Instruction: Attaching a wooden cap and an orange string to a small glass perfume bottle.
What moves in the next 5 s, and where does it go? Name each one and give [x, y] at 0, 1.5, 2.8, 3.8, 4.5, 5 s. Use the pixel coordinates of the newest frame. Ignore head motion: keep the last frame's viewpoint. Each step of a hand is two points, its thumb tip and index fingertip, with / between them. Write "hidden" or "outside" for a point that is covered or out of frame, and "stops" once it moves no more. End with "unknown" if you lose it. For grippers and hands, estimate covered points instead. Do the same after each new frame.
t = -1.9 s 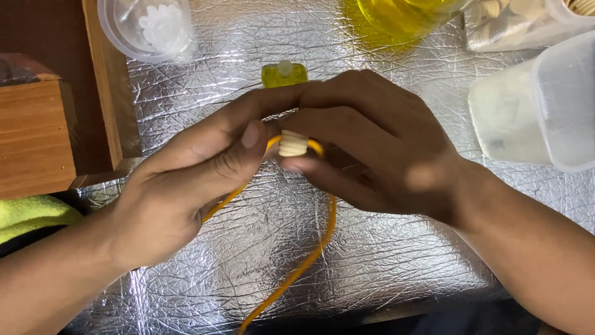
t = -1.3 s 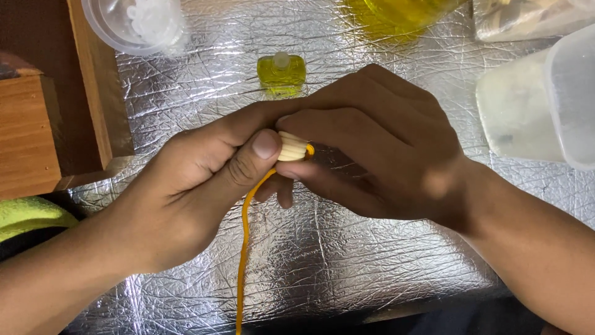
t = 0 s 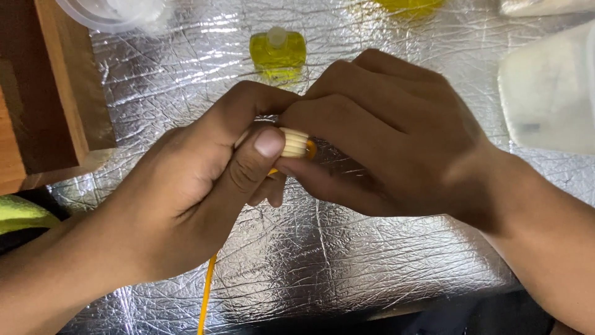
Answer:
ribbed wooden cap: [294, 143] [317, 87] [297, 111] [302, 118] [312, 110] [289, 137]
orange string: [211, 268] [308, 199] [316, 223] [323, 216] [326, 214] [324, 220]
left hand: [272, 141]/[303, 122] [322, 254]/[280, 259] [323, 276]/[281, 257] [272, 125]/[279, 106] [268, 123]/[290, 97] [260, 127]/[296, 91]
right hand: [279, 152]/[292, 123] [306, 111]/[311, 124] [284, 129]/[297, 103] [286, 133]/[303, 102] [290, 129]/[311, 90] [282, 147]/[278, 111]

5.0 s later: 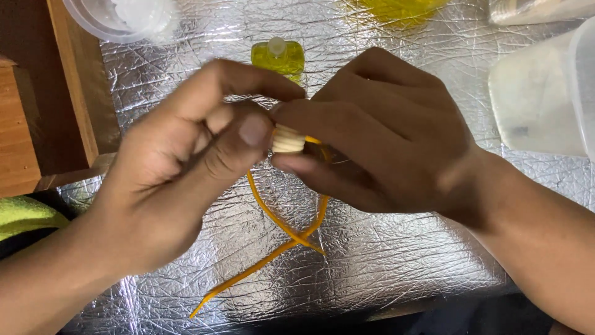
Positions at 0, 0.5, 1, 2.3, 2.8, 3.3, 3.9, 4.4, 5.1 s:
ribbed wooden cap: [288, 140] [290, 148] [293, 138] [310, 108] [301, 105] [283, 128] [313, 57] [322, 43] [322, 39]
orange string: [321, 217] [324, 215] [317, 208] [311, 169] [312, 190] [310, 196] [323, 168] [315, 168] [335, 178]
left hand: [260, 130]/[295, 97] [273, 146]/[295, 115] [271, 139]/[281, 118] [300, 189]/[312, 212] [315, 242]/[299, 261] [309, 266]/[280, 260] [311, 234]/[302, 247] [310, 316]/[234, 281] [300, 313]/[225, 287]
right hand: [282, 149]/[277, 115] [283, 162]/[286, 128] [300, 157]/[286, 112] [311, 133]/[307, 71] [299, 121]/[296, 85] [275, 143]/[286, 115] [317, 78]/[298, 41] [321, 58]/[315, 35] [322, 48]/[312, 42]

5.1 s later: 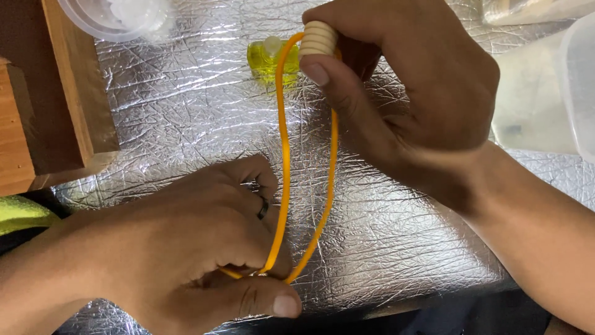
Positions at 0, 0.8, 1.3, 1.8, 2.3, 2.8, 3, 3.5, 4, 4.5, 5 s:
ribbed wooden cap: [318, 40] [279, 138] [292, 134] [286, 142] [283, 129] [281, 117] [285, 115] [285, 118] [279, 108] [280, 118] [280, 120]
orange string: [332, 177] [331, 221] [331, 222] [329, 220] [333, 221] [327, 206] [329, 207] [333, 212] [330, 231] [329, 231] [333, 228]
left hand: [298, 311]/[223, 286] [297, 192]/[290, 187] [290, 189]/[294, 196] [287, 188]/[301, 202] [281, 186]/[302, 207] [268, 221]/[300, 251] [304, 236]/[302, 244] [258, 211]/[302, 230] [290, 197]/[293, 204] [300, 200]/[306, 193] [305, 196]/[306, 193]
right hand: [318, 49]/[308, 43] [281, 155]/[273, 114] [290, 158]/[284, 103] [275, 153]/[270, 111] [280, 139]/[276, 108] [275, 128]/[277, 100] [275, 126]/[280, 99] [270, 135]/[278, 98] [280, 140]/[279, 124] [285, 168]/[321, 168] [302, 160]/[338, 168]

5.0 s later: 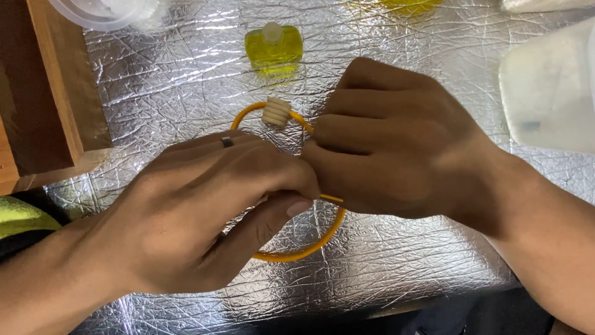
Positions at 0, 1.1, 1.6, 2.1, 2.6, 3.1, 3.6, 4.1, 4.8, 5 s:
ribbed wooden cap: [276, 113] [264, 105] [262, 106] [255, 108] [257, 99] [296, 92] [290, 161] [291, 139] [293, 175] hidden
orange string: [333, 229] [312, 232] [322, 188] [325, 191] [228, 104] [286, 106] [274, 171] [283, 158] [282, 216] [285, 223]
left hand: [303, 195]/[304, 192] [297, 192]/[299, 189] [300, 188]/[298, 183] [293, 191]/[302, 188] [247, 167]/[245, 156] [241, 156]/[233, 140] [253, 146]/[272, 139] [276, 180]/[283, 156] [248, 186]/[271, 173] [265, 192]/[278, 183]
right hand: [300, 156]/[339, 164] [290, 153]/[305, 144] [274, 162]/[289, 139] [277, 130]/[292, 142] [286, 119]/[297, 131] [309, 103]/[322, 97] [305, 168]/[319, 148] [309, 172]/[327, 146] [307, 190]/[278, 151] [308, 198]/[276, 142]

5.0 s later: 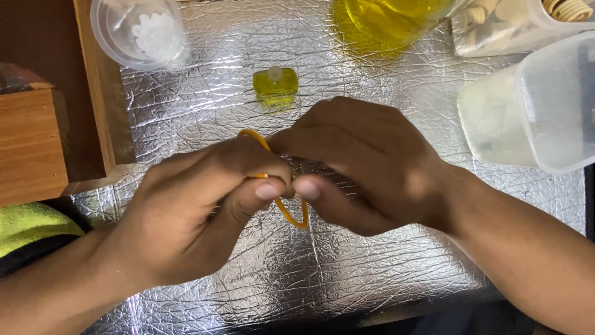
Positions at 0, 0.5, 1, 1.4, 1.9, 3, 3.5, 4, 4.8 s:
orange string: [285, 212] [299, 244] [303, 200] [298, 223] [263, 218] [287, 203] [281, 180] [267, 178] [290, 167]
left hand: [270, 188]/[279, 182] [302, 224]/[299, 228] [278, 196]/[285, 199] [262, 175]/[276, 166] [265, 173]/[272, 171] [276, 162]/[273, 178] [252, 134]/[256, 146] [249, 132]/[268, 139] [248, 161]/[274, 163]
right hand: [304, 188]/[279, 150] [286, 173]/[279, 174] [286, 157]/[301, 159] [278, 188]/[308, 191] [269, 180]/[282, 196] [291, 180]/[283, 203] [275, 198]/[256, 165] [276, 192]/[290, 186] [284, 191]/[292, 147]

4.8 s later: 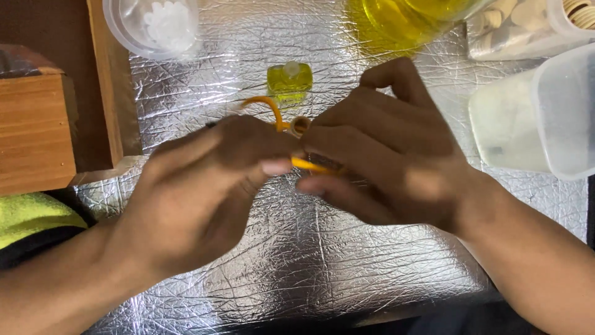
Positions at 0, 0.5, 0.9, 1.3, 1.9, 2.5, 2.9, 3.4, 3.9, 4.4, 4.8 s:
ribbed wooden cap: [300, 126] [302, 126] [304, 129] [298, 120] [298, 121] [302, 119] [305, 117] [308, 115] [308, 111] [302, 110] [302, 114]
orange string: [305, 165] [285, 161] [274, 155] [283, 175] [286, 187] [289, 167] [255, 116] [294, 165] [275, 174] [289, 168] [278, 117]
left hand: [260, 157]/[290, 160] [271, 146]/[294, 143] [251, 127]/[276, 139] [265, 140]/[289, 148] [287, 153]/[288, 167] [286, 159]/[303, 132] [292, 171]/[304, 117] [286, 150]/[302, 136] [280, 136]/[296, 117] [282, 145]/[252, 88] [290, 151]/[264, 141]
right hand: [299, 188]/[307, 144] [289, 166]/[307, 172] [294, 162]/[317, 175] [288, 151]/[289, 151] [285, 160]/[310, 160] [296, 153]/[308, 153] [294, 167]/[296, 172] [307, 160]/[304, 164] [280, 184]/[303, 153] [272, 194]/[291, 129] [297, 144]/[294, 137]

